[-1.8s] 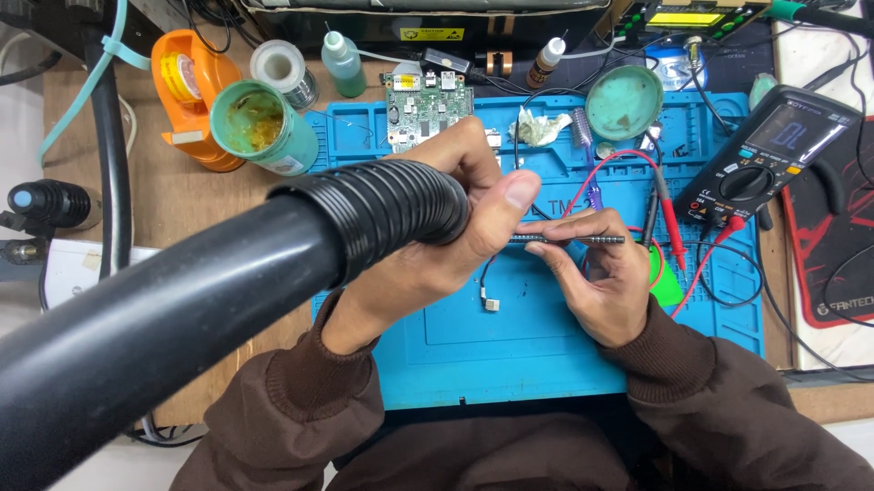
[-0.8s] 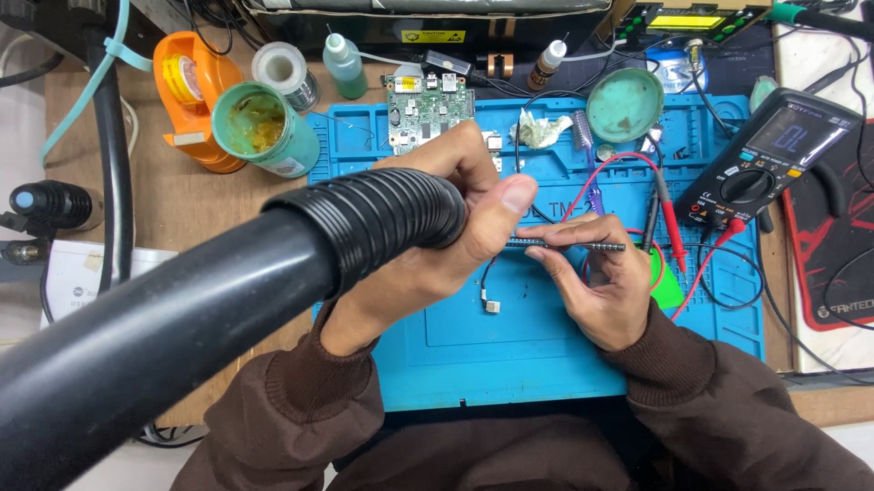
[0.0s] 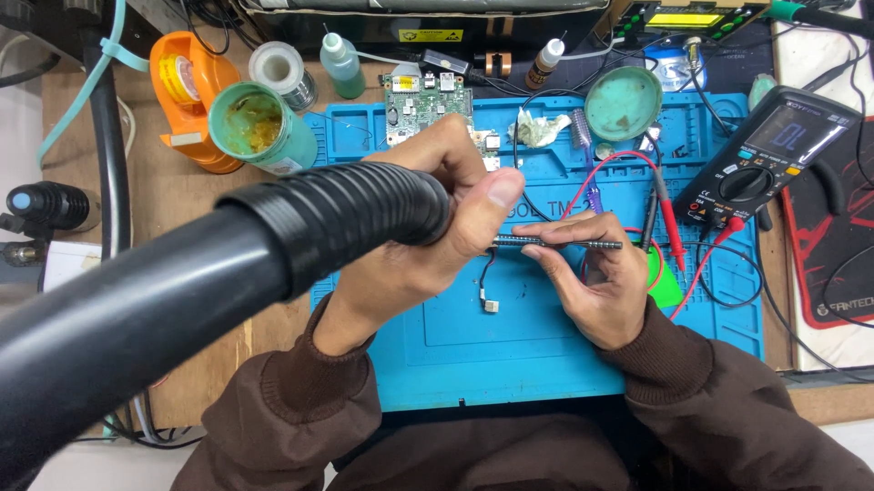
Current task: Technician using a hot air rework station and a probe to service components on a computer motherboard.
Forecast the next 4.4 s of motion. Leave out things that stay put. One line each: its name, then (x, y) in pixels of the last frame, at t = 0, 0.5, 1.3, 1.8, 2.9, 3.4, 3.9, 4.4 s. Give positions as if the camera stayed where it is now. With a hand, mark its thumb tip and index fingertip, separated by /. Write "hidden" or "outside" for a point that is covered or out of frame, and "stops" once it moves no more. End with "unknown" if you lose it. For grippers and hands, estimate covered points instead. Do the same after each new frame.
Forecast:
black hot air gun with hose: (410, 205) (355, 203) (344, 192) (466, 224) (477, 235) (476, 235) (473, 235) (466, 236)
left hand: (514, 176)/(460, 215) (463, 162)/(417, 206) (442, 155)/(414, 189) (554, 197)/(498, 225) (563, 209)/(498, 234) (563, 206)/(500, 232) stops

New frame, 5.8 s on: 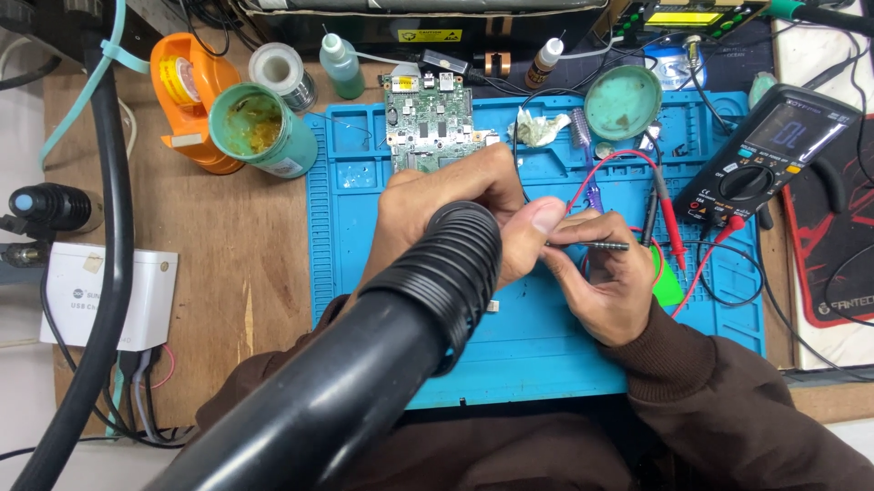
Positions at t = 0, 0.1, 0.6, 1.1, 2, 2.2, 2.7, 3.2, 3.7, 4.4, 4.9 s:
black hot air gun with hose: (463, 236) (445, 237) (44, 312) outside outside outside (125, 288) (432, 227) (433, 223) (432, 230) (429, 231)
black perforated tweezers: (567, 244) (574, 242) (494, 183) (393, 153) (385, 154) (387, 153) (549, 210) (566, 243) (552, 248) stops
left hand: (551, 209)/(494, 237) (538, 207)/(481, 237) (122, 237)/(132, 256) (39, 292)/(53, 310) outside/(10, 323) outside/(5, 324) (198, 227)/(198, 244) (528, 196)/(478, 231) (534, 194)/(475, 229) (533, 200)/(477, 231) (530, 203)/(476, 233)
right hand: (539, 250)/(561, 240) (543, 247)/(571, 240) (471, 193)/(496, 178) (380, 166)/(389, 149) (372, 164)/(380, 149) (376, 163)/(382, 149) (526, 215)/(546, 211) (539, 248)/(563, 244) (528, 254)/(550, 248) stops

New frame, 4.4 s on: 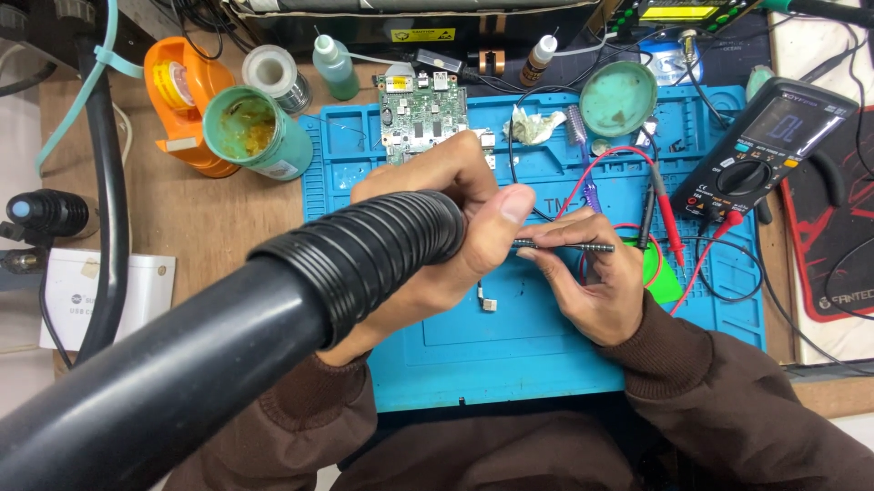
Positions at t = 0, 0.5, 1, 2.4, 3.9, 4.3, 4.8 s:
black hot air gun with hose: (425, 228) (421, 229) (414, 232) (417, 241) (423, 245) stops
left hand: (525, 196)/(471, 228) (522, 199)/(469, 230) (517, 197)/(468, 233) (509, 210)/(461, 246) (519, 210)/(467, 245) stops

